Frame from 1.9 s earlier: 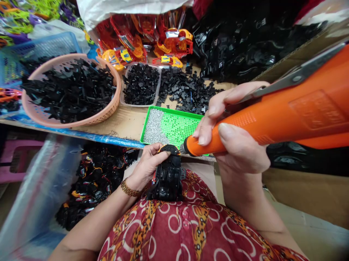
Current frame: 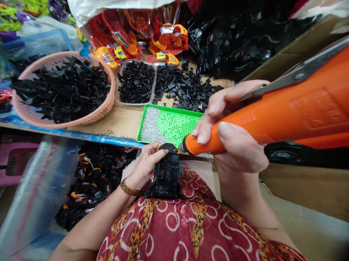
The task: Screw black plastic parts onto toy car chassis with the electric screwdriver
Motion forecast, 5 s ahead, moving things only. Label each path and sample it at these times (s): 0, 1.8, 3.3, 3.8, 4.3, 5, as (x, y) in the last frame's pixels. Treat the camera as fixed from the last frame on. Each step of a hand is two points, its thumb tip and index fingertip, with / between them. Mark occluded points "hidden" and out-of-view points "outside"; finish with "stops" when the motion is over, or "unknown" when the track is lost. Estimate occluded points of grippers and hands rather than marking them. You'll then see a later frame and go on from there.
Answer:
orange electric screwdriver: (281, 112) (294, 99) hidden (246, 117) (280, 140) (278, 137)
black toy car chassis with orange body: (166, 172) (167, 171) (175, 168) (176, 170) (177, 175) (177, 174)
left hand: (171, 150)/(166, 154) (172, 151)/(169, 154) (182, 152)/(176, 155) (183, 152)/(175, 156) (186, 155)/(176, 160) (186, 154)/(175, 159)
right hand: (214, 128)/(228, 103) (230, 121)/(251, 91) unknown

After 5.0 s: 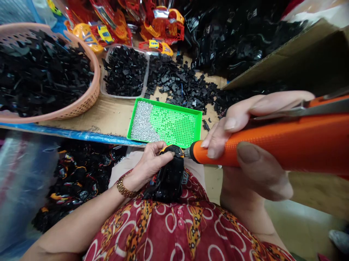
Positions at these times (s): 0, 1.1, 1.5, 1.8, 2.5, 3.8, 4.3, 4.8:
orange electric screwdriver: (289, 144) hidden hidden hidden (304, 119) (327, 69) outside (325, 36)
black toy car chassis with orange body: (169, 174) (167, 173) (169, 172) (176, 172) (171, 170) (186, 158) (187, 174) (187, 177)
left hand: (179, 153)/(168, 158) (175, 153)/(168, 156) (178, 154)/(172, 155) (189, 155)/(181, 157) (183, 153)/(177, 155) (189, 134)/(183, 138) (201, 158)/(201, 153) (204, 162)/(199, 161)

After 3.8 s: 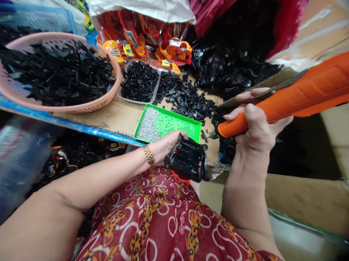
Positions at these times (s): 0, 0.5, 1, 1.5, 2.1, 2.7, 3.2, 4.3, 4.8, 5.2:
orange electric screwdriver: (289, 99) (335, 76) (287, 80) (251, 55) (251, 55) (251, 55) (251, 55) (267, 50) (313, 32) (309, 54)
black toy car chassis with orange body: (187, 159) (188, 171) (187, 175) (188, 173) (188, 180) (189, 182) (185, 178) (180, 166) (177, 172) (174, 174)
left hand: (192, 138)/(186, 141) (202, 158)/(201, 156) (204, 163)/(198, 163) (204, 160)/(197, 160) (204, 167)/(195, 167) (204, 170)/(196, 169) (201, 163)/(194, 165) (190, 153)/(186, 158) (188, 155)/(186, 158) (185, 154)/(181, 155)
right hand: (244, 102)/(252, 94) (270, 101)/(283, 77) (266, 121)/(290, 88) (206, 165)/(201, 159) (200, 172)/(202, 162) (198, 175)/(196, 162) (220, 89)/(247, 68) (261, 32)/(248, 41) outside/(299, 10) outside/(306, 25)

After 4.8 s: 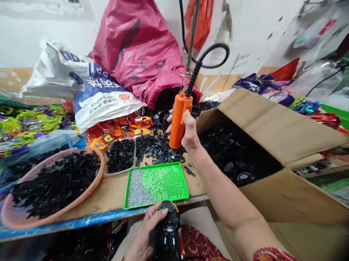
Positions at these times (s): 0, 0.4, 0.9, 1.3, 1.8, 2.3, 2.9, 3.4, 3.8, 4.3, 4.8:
orange electric screwdriver: (179, 120) (187, 125) (184, 137) (198, 139) (192, 151) (193, 149) (195, 151) (196, 156) (198, 159) (200, 161) (196, 171)
black toy car chassis with orange body: (167, 231) (167, 235) (167, 234) (160, 214) (166, 218) (168, 215) (171, 215) (172, 215) (173, 215) (167, 225) (168, 226)
left hand: (169, 207)/(174, 209) (169, 206)/(170, 208) (168, 206)/(166, 203) (163, 203)/(166, 200) (170, 211)/(173, 202) (171, 208)/(174, 200) (173, 207)/(176, 199) (173, 205)/(176, 196) (173, 205)/(176, 196) (167, 200)/(169, 200) (169, 203)/(170, 204)
right hand: (187, 110)/(172, 113) (198, 116)/(178, 116) (165, 147)/(171, 136) (178, 148)/(183, 137) (178, 155)/(185, 141) (179, 155)/(186, 141) (178, 158)/(184, 143) (180, 162)/(184, 148) (179, 167)/(185, 152) (184, 166)/(192, 150) (179, 177)/(179, 164)

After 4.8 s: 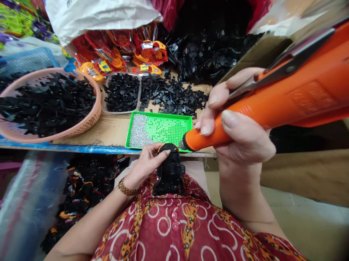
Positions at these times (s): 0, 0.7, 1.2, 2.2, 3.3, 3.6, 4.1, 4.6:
orange electric screwdriver: (273, 105) (257, 104) (254, 102) hidden (245, 84) (252, 85) (240, 106) (227, 117)
black toy car chassis with orange body: (168, 170) (169, 170) (169, 171) (170, 171) (168, 168) (168, 168) (153, 167) (163, 172)
left hand: (174, 152)/(173, 152) (172, 150)/(168, 152) (172, 151)/(167, 153) (172, 151)/(166, 155) (169, 147)/(170, 149) (171, 147)/(171, 149) (152, 144)/(154, 145) (168, 154)/(166, 159)
right hand: (221, 115)/(238, 85) (201, 116)/(213, 95) (193, 128)/(206, 99) unknown

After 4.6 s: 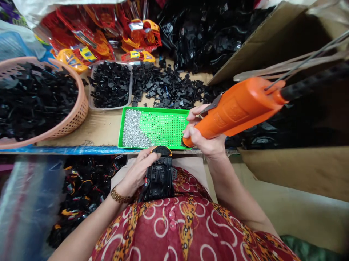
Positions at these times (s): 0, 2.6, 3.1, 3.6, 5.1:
orange electric screwdriver: (232, 112) (249, 119) (259, 124) (269, 130) outside
black toy car chassis with orange body: (160, 174) hidden hidden (161, 178) (155, 169)
right hand: (181, 131)/(196, 114) (164, 138)/(170, 124) unknown

